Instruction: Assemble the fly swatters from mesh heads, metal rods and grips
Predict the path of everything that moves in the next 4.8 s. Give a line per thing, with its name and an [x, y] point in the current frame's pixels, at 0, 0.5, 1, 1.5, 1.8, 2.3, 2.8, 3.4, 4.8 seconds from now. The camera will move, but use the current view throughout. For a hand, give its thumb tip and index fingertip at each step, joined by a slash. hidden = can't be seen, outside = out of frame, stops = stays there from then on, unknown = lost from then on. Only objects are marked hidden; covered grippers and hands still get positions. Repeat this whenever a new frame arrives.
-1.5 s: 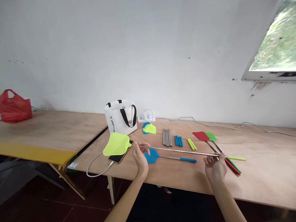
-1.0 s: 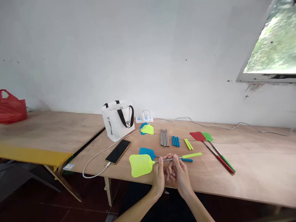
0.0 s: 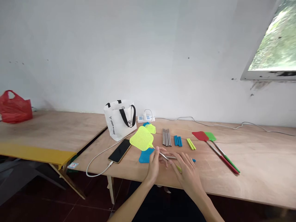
yellow-green fly swatter: [158, 152] [155, 148] [152, 145] [166, 157] [162, 155] [162, 155] [163, 155] [148, 145] [163, 155]
left hand: [159, 147]/[165, 152] [135, 137]/[140, 147] [115, 132]/[124, 136] [169, 152]/[177, 156] [170, 154]/[173, 159] [171, 156]/[172, 160] [165, 150]/[170, 158] [116, 131]/[121, 140] [169, 153]/[174, 159]
right hand: [171, 162]/[168, 157] [185, 158]/[186, 161] [208, 157]/[209, 157] [175, 161]/[173, 161] [173, 162]/[169, 160] [173, 163]/[171, 162] [175, 163]/[169, 160] [193, 158]/[191, 161] [174, 160]/[173, 154]

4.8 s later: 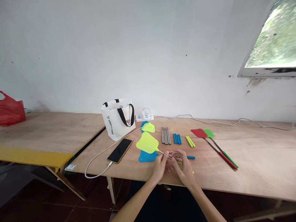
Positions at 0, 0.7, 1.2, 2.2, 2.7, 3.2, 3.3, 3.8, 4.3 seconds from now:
blue fly swatter: [164, 157] [164, 157] [164, 156] [162, 149] [157, 143] [155, 145] [154, 145] [170, 156] [163, 155]
left hand: [168, 152]/[174, 157] [163, 149]/[169, 152] [173, 157]/[172, 153] [164, 148]/[171, 150] [129, 134]/[133, 141] [119, 134]/[125, 142] [119, 134]/[126, 141] [167, 151]/[174, 155] [166, 150]/[171, 155]
right hand: [174, 158]/[173, 152] [180, 155]/[180, 154] [185, 153]/[180, 149] [176, 157]/[173, 153] [193, 151]/[191, 151] [199, 154]/[197, 154] [200, 154]/[198, 153] [174, 159]/[171, 158] [170, 160]/[167, 156]

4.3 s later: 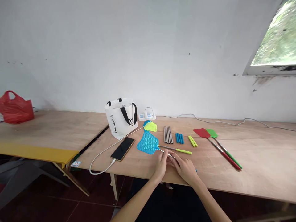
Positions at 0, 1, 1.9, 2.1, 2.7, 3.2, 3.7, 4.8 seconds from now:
blue fly swatter: [166, 154] [162, 146] [163, 148] [165, 148] [167, 154] [167, 153] [167, 151] [170, 152]
left hand: [168, 149]/[173, 153] [148, 137]/[151, 144] [156, 139]/[164, 140] [164, 144]/[172, 144] [169, 151]/[175, 154] [171, 152]/[175, 154] [157, 142]/[164, 150] [166, 145]/[175, 148]
right hand: [172, 159]/[169, 154] [182, 155]/[180, 157] [176, 154]/[172, 153] [175, 154]/[172, 152] [172, 158]/[167, 153] [172, 158]/[168, 154] [178, 156]/[177, 157] [182, 155]/[178, 155]

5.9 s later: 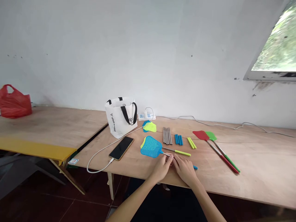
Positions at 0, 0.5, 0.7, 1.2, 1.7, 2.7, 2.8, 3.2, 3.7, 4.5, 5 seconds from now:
left hand: [172, 155]/[175, 157] [164, 148]/[171, 152] [163, 147]/[171, 153] [166, 148]/[171, 153] [165, 150]/[166, 165] [172, 160]/[169, 170] stops

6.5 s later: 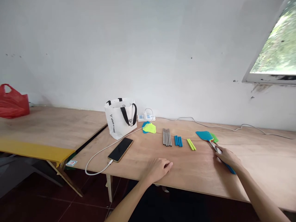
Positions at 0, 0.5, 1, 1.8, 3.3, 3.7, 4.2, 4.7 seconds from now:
stack of yellow-green mesh heads: [150, 128] [150, 128] [150, 128] [149, 129] [144, 147] stops
pair of yellow-green grips: [191, 144] [191, 144] [191, 144] [191, 144] hidden [189, 157] stops
pair of metal rods: [164, 137] [164, 137] [164, 137] [164, 137] [165, 137] [163, 143] [172, 169] [161, 148]
left hand: [172, 163]/[168, 173] [172, 163]/[168, 173] [170, 161]/[168, 169] [158, 138]/[156, 134] [167, 150]/[167, 144] [170, 164]/[166, 152] [175, 179]/[178, 168] [171, 162]/[168, 150]
right hand: [216, 152]/[215, 146] [216, 152]/[213, 145] [203, 149]/[200, 141] [189, 150]/[185, 144] [184, 160]/[183, 162] stops

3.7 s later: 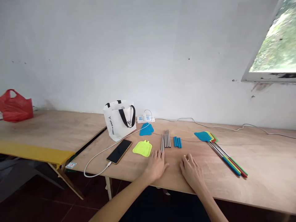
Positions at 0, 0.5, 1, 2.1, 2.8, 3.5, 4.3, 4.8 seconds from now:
pair of metal rods: [162, 145] [171, 171] [159, 150] [171, 163] [168, 158] stops
left hand: [169, 165]/[165, 154] [173, 181]/[177, 170] [170, 164]/[167, 151] [175, 167]/[175, 166] [164, 159]/[166, 157] [163, 160]/[168, 158] [165, 160]/[163, 160] [165, 160]/[163, 160]
right hand: [183, 162]/[182, 163] [183, 162]/[182, 162] [183, 162]/[182, 162] [184, 161]/[182, 161] [192, 160]/[184, 154] [189, 161]/[185, 155] [188, 160]/[188, 156] [189, 160]/[188, 157]

